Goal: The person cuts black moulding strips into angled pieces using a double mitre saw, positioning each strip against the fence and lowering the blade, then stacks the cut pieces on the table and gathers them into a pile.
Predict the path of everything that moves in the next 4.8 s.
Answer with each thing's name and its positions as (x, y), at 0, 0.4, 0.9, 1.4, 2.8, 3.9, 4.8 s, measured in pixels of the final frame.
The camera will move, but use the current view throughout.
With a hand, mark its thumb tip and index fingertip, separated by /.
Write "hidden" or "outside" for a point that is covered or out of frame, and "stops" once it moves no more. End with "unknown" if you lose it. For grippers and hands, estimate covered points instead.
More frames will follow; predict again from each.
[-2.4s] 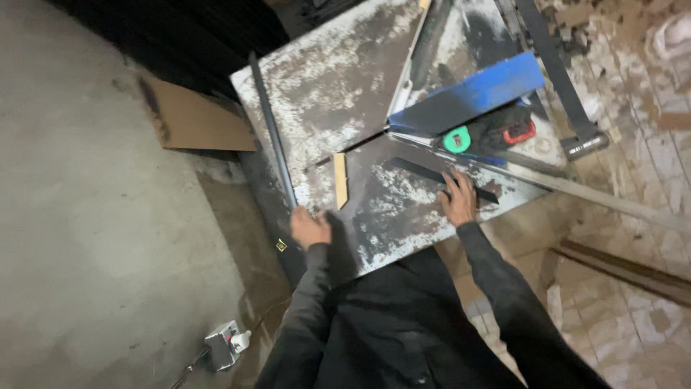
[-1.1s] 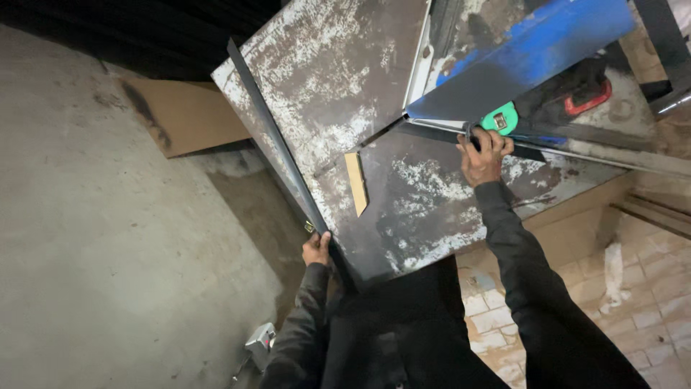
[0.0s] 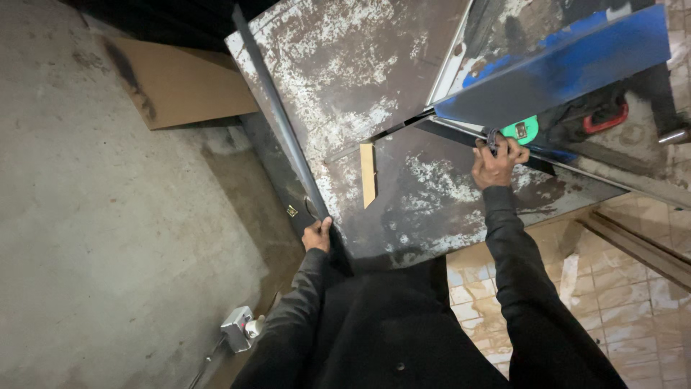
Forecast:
short black mitred moulding piece: (480, 142) (482, 147) (470, 147) (471, 152) (466, 164) stops
left hand: (330, 215)/(323, 228) (331, 218)/(322, 221) (320, 216)/(313, 229) (400, 177)/(415, 160) (427, 172)/(434, 164) (420, 167)/(432, 157) (426, 170)/(428, 164)
right hand: (475, 148)/(477, 142) (475, 153)/(476, 144) (462, 152)/(462, 145) (460, 157)/(462, 150) (460, 168)/(465, 165) stops

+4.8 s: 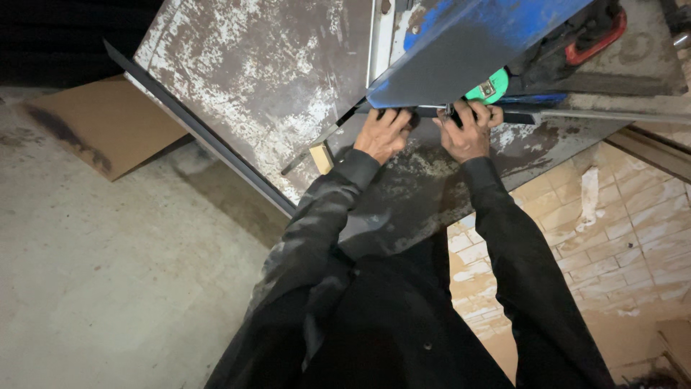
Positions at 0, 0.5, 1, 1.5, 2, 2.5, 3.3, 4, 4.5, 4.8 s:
short black mitred moulding piece: (441, 112) (435, 116) (437, 107) (446, 105) (446, 106) (447, 105) (446, 103) (427, 107) stops
small mitred wooden block: (322, 161) (322, 161) (322, 161) (322, 161) (322, 161) (322, 161) (328, 147) (555, 136) (563, 123) (559, 123)
left hand: (402, 132)/(403, 125) (407, 130)/(411, 119) (417, 132)/(418, 124) (424, 121)/(428, 114) (422, 122)/(426, 117) (424, 119)/(428, 112) (430, 121)/(434, 100) (397, 121)/(395, 116) stops
right hand: (438, 119)/(444, 117) (430, 122)/(438, 124) (439, 116)/(437, 114) (448, 109)/(446, 107) (449, 112)/(446, 108) (448, 111)/(447, 106) (338, 166)/(329, 159) (556, 147)/(562, 130) (561, 126)/(563, 124) (550, 134)/(560, 122)

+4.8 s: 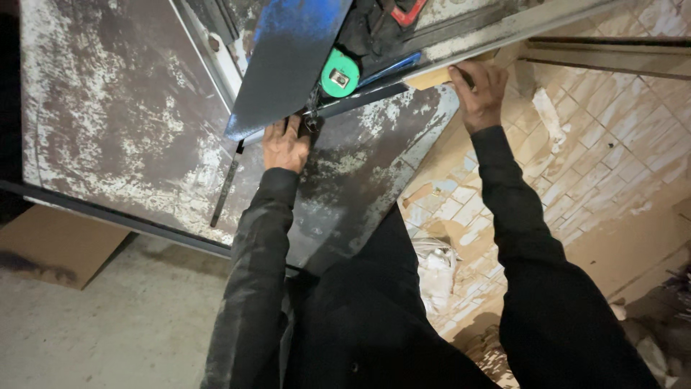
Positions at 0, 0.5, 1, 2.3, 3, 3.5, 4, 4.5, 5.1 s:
short black mitred moulding piece: (327, 110) (327, 111) (326, 113) (327, 114) (356, 107) (353, 105) (421, 87) stops
red C-clamp: (409, 11) (409, 11) (409, 11) (409, 11) (409, 11) (409, 11) (409, 11) outside (457, 80)
left hand: (303, 135)/(298, 128) (304, 137)/(300, 133) (303, 135)/(297, 128) (300, 136)/(295, 135) (405, 88)/(407, 68) (401, 91)/(403, 68) (408, 64)/(404, 45) outside (400, 81)/(426, 66)
right hand: (450, 85)/(451, 71) (458, 89)/(457, 72) (448, 84)/(443, 75) (436, 81)/(438, 76) (428, 80)/(429, 76) (441, 77)/(438, 61) (440, 78)/(430, 62) (437, 73)/(428, 58) (434, 73)/(428, 59)

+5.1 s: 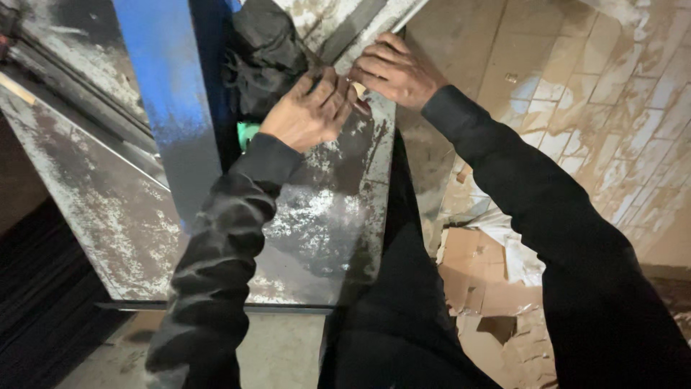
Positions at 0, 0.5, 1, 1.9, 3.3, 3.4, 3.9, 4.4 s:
small mitred wooden block: (355, 92) (353, 93) (348, 93) (338, 104) stops
red C-clamp: (354, 99) (354, 92) (348, 90) (343, 82) (334, 68) stops
left hand: (330, 110)/(345, 85) (324, 99)/(339, 75) (324, 97)/(336, 78) (325, 87)/(334, 73) outside/(290, 7) (321, 0)/(297, 20) (303, 41)/(307, 32) (304, 57)/(306, 40)
right hand: (369, 78)/(354, 70) (364, 76)/(352, 69) (365, 76)/(354, 70) (365, 85)/(338, 101) (366, 75)/(342, 92) (367, 76)/(343, 93) (363, 73)/(337, 93) (356, 81)/(336, 94)

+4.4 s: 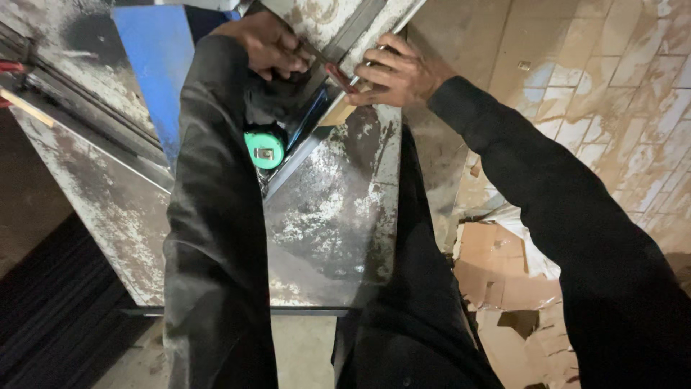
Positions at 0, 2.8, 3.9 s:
right hand: (356, 89)/(337, 104) (364, 93)/(350, 100) (374, 80)/(346, 101)

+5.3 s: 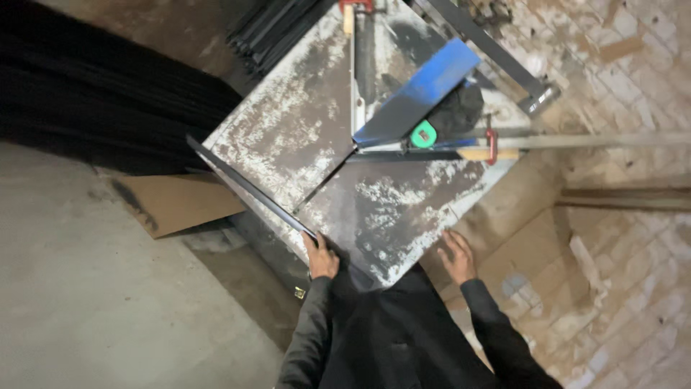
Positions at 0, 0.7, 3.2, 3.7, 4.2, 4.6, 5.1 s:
long black moulding strip: (281, 212) (294, 212) hidden hidden hidden (257, 234) (298, 219)
left hand: (335, 249)/(318, 225) (347, 247)/(356, 235) unknown
right hand: (438, 248)/(440, 229) (414, 348)/(431, 341) (361, 259)/(364, 262) (369, 259)/(373, 262) (368, 260)/(373, 261) (373, 277)/(379, 278) (428, 305)/(447, 305)

